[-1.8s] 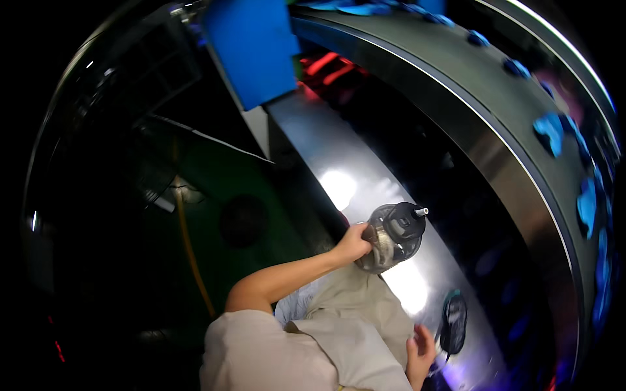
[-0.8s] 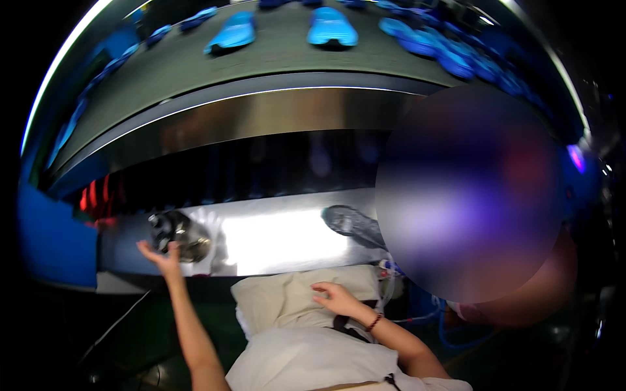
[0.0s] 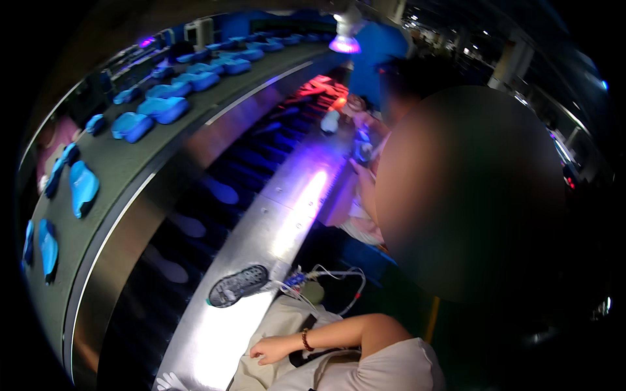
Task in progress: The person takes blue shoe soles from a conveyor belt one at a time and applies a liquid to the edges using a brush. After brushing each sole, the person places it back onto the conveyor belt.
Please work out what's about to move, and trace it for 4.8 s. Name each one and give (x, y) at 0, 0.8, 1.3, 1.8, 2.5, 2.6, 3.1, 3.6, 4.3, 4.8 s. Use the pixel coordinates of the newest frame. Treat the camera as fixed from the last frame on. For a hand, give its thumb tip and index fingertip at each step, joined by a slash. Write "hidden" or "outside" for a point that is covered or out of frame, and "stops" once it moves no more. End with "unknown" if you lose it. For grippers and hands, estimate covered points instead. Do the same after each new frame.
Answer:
black-handled brush with feed tube: (253, 288) (253, 288) (253, 288) (253, 288) (253, 288) (253, 288) (253, 288) (228, 278) (191, 309) (192, 344)
blue shoe sole: (132, 126) (132, 126) (129, 127) (95, 173) (187, 329) (202, 339) (224, 374) (208, 368) (210, 339) (207, 341)
left hand: outside (81, 312)/(63, 302) (82, 294)/(77, 286) (83, 293)/(78, 286) (198, 338)/(201, 314) (215, 342)/(215, 330) (232, 377)/(230, 373) (202, 377)/(212, 360) (183, 360)/(201, 318) (184, 359)/(191, 325)
right hand: (261, 364)/(254, 357) (129, 249)/(108, 236) (140, 143)/(139, 119) (103, 194)/(97, 179) (251, 355)/(243, 353) (255, 354)/(250, 348) (260, 276)/(260, 277) (234, 272)/(230, 271) (198, 305)/(191, 301) (192, 343)/(182, 337)

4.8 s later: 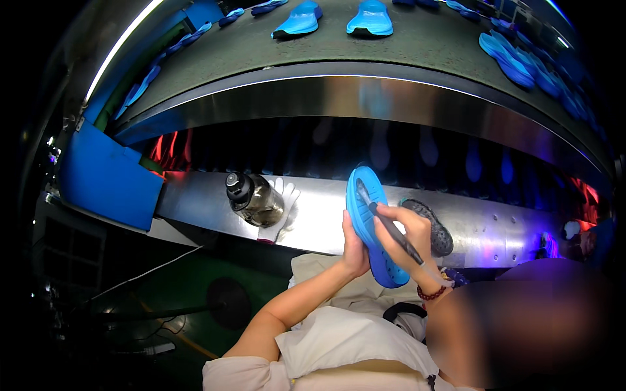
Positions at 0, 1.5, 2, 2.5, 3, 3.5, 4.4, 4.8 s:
black-handled brush with feed tube: (389, 226) (437, 261) (417, 255) (427, 268) (440, 270) (424, 239) (411, 291) (424, 265)
blue shoe sole: (375, 227) (340, 183) (396, 169) (406, 239) (382, 243) (373, 220) (353, 205) (353, 194)
left hand: (342, 210)/(381, 204) (275, 180)/(357, 158) (338, 195)/(390, 184) (383, 222)/(401, 236) (353, 217)/(374, 230) (330, 186)/(387, 189) (304, 175)/(368, 173) (301, 162)/(371, 156)
right hand: (381, 221)/(382, 207) (424, 272)/(423, 258) (415, 263)/(411, 246) (426, 281)/(418, 268) (434, 276)/(427, 264) (417, 245)/(415, 232) (408, 292)/(404, 280) (424, 277)/(422, 263)

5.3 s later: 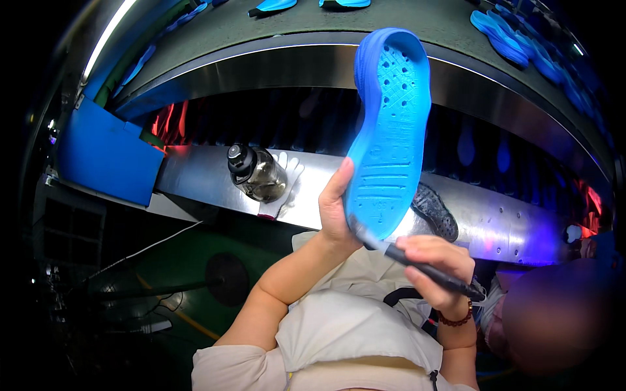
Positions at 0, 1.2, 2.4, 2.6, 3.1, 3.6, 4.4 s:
black-handled brush with feed tube: (416, 263) (457, 252) (458, 230) (473, 235) (471, 238) (467, 217) (480, 227)
blue shoe sole: (389, 139) (400, 225) (378, 2) (389, 2) stops
blue shoe sole: (499, 38) (499, 38) (499, 38) (499, 38) (483, 23) (509, 34) (403, 209)
left hand: (339, 157)/(390, 149) (393, 201)/(400, 213) outside/(413, 8) outside/(425, 10) (500, 58)/(484, 29) (514, 65)/(504, 51) (394, 191)/(427, 206)
right hand: (413, 265)/(414, 249) (448, 265)/(441, 255) (464, 231)/(457, 219) (475, 233)/(469, 222) (476, 237)/(471, 229) (473, 218)/(467, 209) (484, 236)/(483, 219)

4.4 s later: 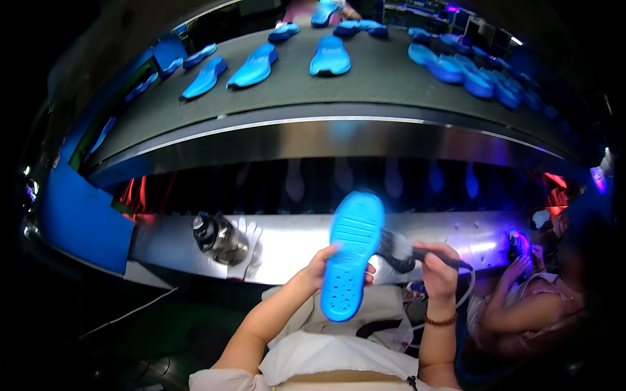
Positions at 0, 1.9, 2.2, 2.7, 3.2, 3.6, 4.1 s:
black-handled brush with feed tube: (424, 254) (381, 272) (380, 281) (374, 286) (385, 290) (402, 292) (387, 268)
blue shoe sole: (350, 254) (310, 222) (308, 217) (353, 203) (366, 262) (347, 261) (319, 238)
left hand: (337, 241)/(372, 247) (261, 218)/(325, 203) (258, 212)/(324, 199) (309, 222)/(347, 218) (343, 242)/(360, 258) (323, 240)/(343, 254) (289, 211)/(338, 211)
right hand: (429, 260)/(424, 246) (376, 280)/(374, 270) (373, 288)/(370, 277) (370, 295)/(362, 279) (383, 304)/(375, 292) (396, 296)/(389, 288) (380, 276)/(379, 262)

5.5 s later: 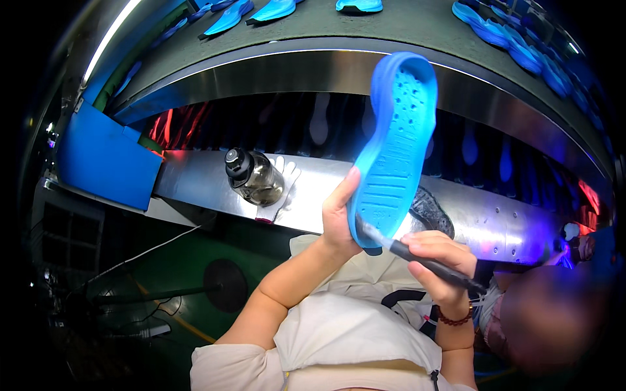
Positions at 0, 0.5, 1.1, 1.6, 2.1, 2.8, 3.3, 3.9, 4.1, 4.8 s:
black-handled brush with feed tube: (419, 258) (431, 258) (436, 271) (454, 254) (418, 202) (432, 190) (391, 224) (491, 199) (504, 196) hidden
blue shoe sole: (392, 152) (407, 145) (406, 228) (384, 216) (394, 203) (389, 194) (378, 178) (350, 182) (379, 151) (396, 6)
blue shoe sole: (469, 16) (469, 16) (469, 16) (469, 16) (469, 16) (469, 16) (469, 16) (469, 16) (469, 16) (454, 10)
left hand: (345, 165)/(389, 160) (343, 151)/(394, 149) (395, 203)/(402, 220) (371, 195)/(379, 207) (392, 197)/(399, 204) (377, 184)/(392, 190) (362, 173)/(378, 177) (328, 173)/(351, 179) (334, 139)/(382, 146) (483, 36)/(465, 10)
right hand: (411, 263)/(411, 248) (420, 261)/(421, 249) (427, 278)/(417, 267) (438, 262)/(434, 247) (407, 194)/(407, 207) (426, 180)/(427, 175) (390, 224)/(389, 209) (516, 195)/(496, 189) (505, 180)/(517, 165) (481, 131)/(510, 109)

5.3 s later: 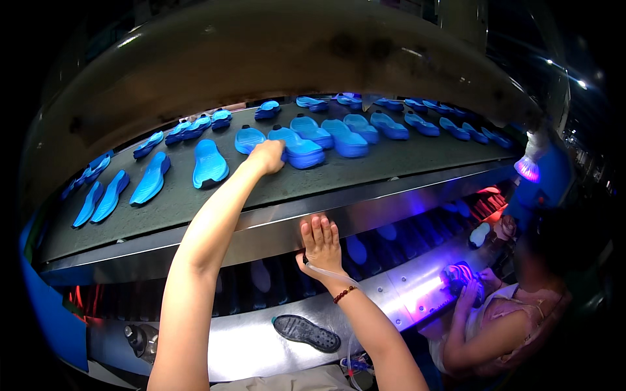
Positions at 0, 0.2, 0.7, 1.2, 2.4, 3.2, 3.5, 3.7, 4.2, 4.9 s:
black-handled brush with feed tube: hidden hidden hidden hidden (260, 337) (263, 383) (244, 379) (248, 370) (260, 372) (255, 374)
blue shoe sole: (256, 145) (294, 138) (316, 150) (255, 235) (238, 368) (223, 361) (227, 369) (222, 367) (196, 344) (202, 324)
left hand: (277, 161)/(280, 150) (319, 157)/(319, 146) (323, 168)/(313, 168) (228, 273)/(236, 249) (212, 351)/(250, 345) (195, 348)/(233, 341) (195, 349)/(236, 338) (190, 347)/(237, 340) (165, 339)/(208, 322) (183, 345)/(220, 328)
right hand: (301, 248)/(303, 222) (297, 250)/(297, 224) (297, 249)/(296, 221) (306, 248)/(304, 219) (260, 338)/(257, 330) (257, 386)/(251, 379) (239, 380)/(231, 371) (245, 378)/(237, 367) (258, 382)/(248, 373) (255, 379)/(250, 370)

